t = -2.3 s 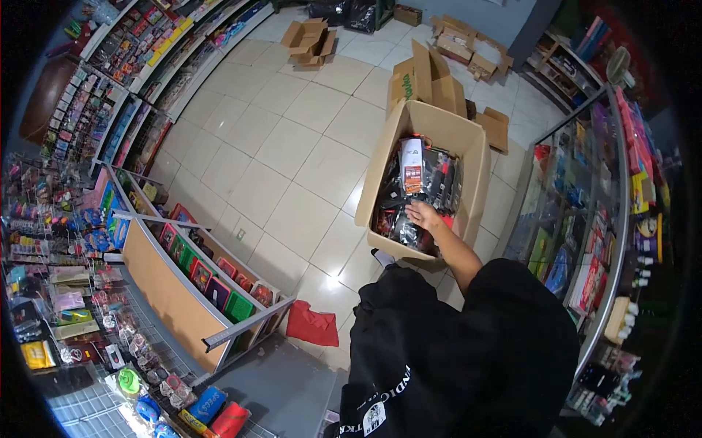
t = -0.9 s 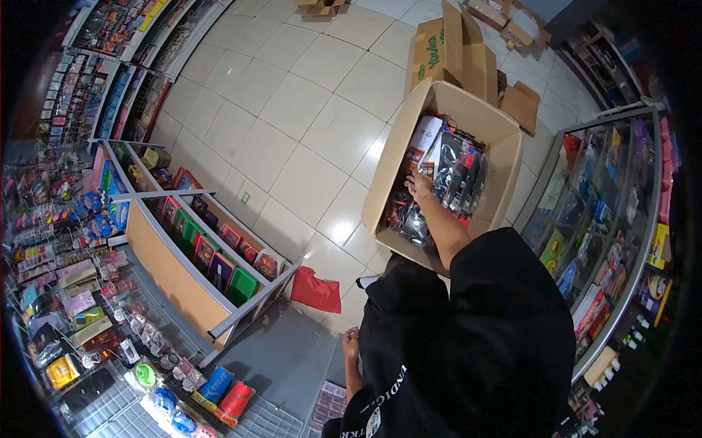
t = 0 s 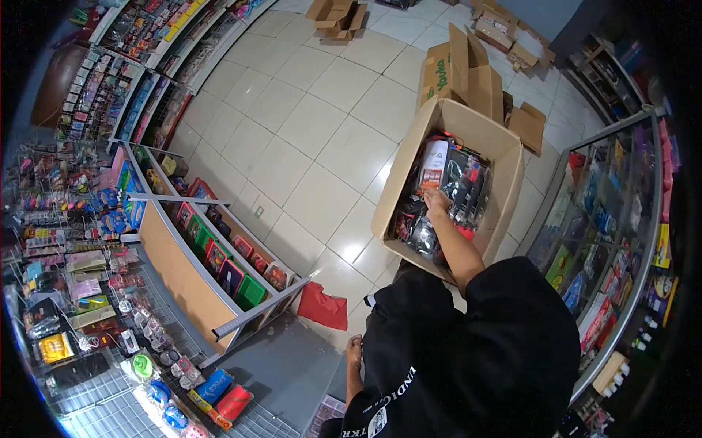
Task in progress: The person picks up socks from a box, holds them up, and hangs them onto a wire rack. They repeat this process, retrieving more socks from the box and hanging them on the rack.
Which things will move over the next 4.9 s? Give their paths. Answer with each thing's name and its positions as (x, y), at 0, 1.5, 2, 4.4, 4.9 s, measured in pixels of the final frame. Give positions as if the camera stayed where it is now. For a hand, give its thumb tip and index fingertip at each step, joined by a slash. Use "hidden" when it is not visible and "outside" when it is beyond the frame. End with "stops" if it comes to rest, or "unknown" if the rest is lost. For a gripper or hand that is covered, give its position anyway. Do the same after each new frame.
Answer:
white sock pack with orange label: (433, 166) (249, 362) (236, 425) hidden hidden
left hand: (359, 335)/(361, 334) (271, 366)/(240, 353) (248, 410)/(242, 403) unknown
right hand: (430, 186)/(430, 187) (250, 346)/(233, 344) (205, 418)/(198, 420) unknown

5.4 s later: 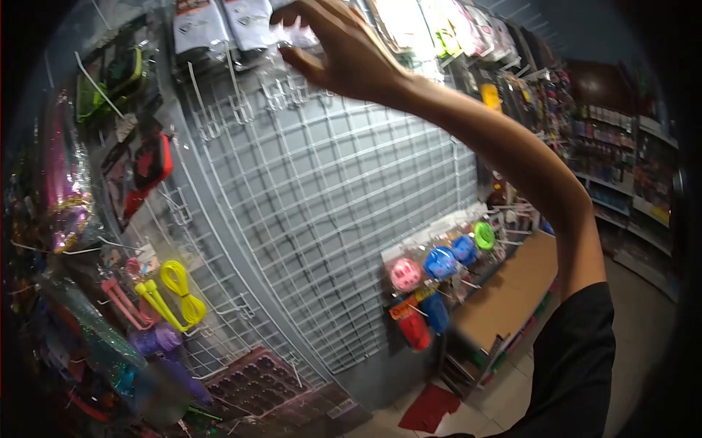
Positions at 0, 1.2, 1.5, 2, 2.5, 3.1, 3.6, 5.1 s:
white sock pack with orange label: hidden hidden hidden hidden hidden hidden outside (403, 396)
left hand: outside/(381, 437) outside outside outside outside outside (559, 433)/(560, 425) (390, 383)/(391, 382)

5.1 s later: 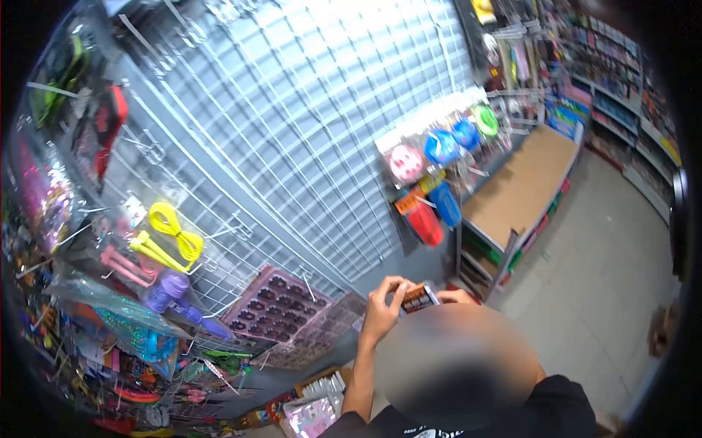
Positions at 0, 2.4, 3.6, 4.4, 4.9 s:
white sock pack with orange label: (419, 299) outside hidden hidden hidden
left hand: (403, 284)/(405, 283) (376, 317)/(375, 316) (454, 346)/(450, 348) (481, 342)/(478, 341) (523, 348)/(519, 347)

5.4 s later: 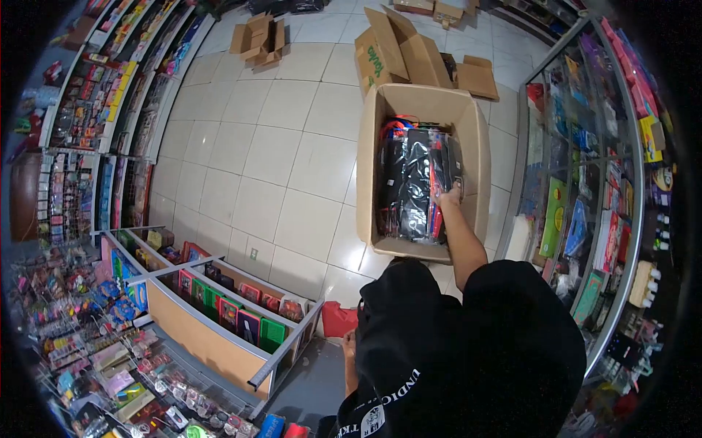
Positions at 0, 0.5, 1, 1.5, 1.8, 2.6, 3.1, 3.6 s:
bunch of black sock packs: (444, 164) (414, 167) (354, 232) (284, 401) outside outside outside outside
left hand: (354, 327)/(354, 327) (345, 316)/(346, 315) (317, 298)/(293, 284) (303, 392)/(287, 386) (316, 431)/(307, 425) outside outside outside
right hand: (458, 181)/(449, 181) (436, 176)/(441, 172) (359, 208)/(361, 179) (276, 385)/(268, 374) (303, 422)/(297, 416) outside/(311, 437) outside outside

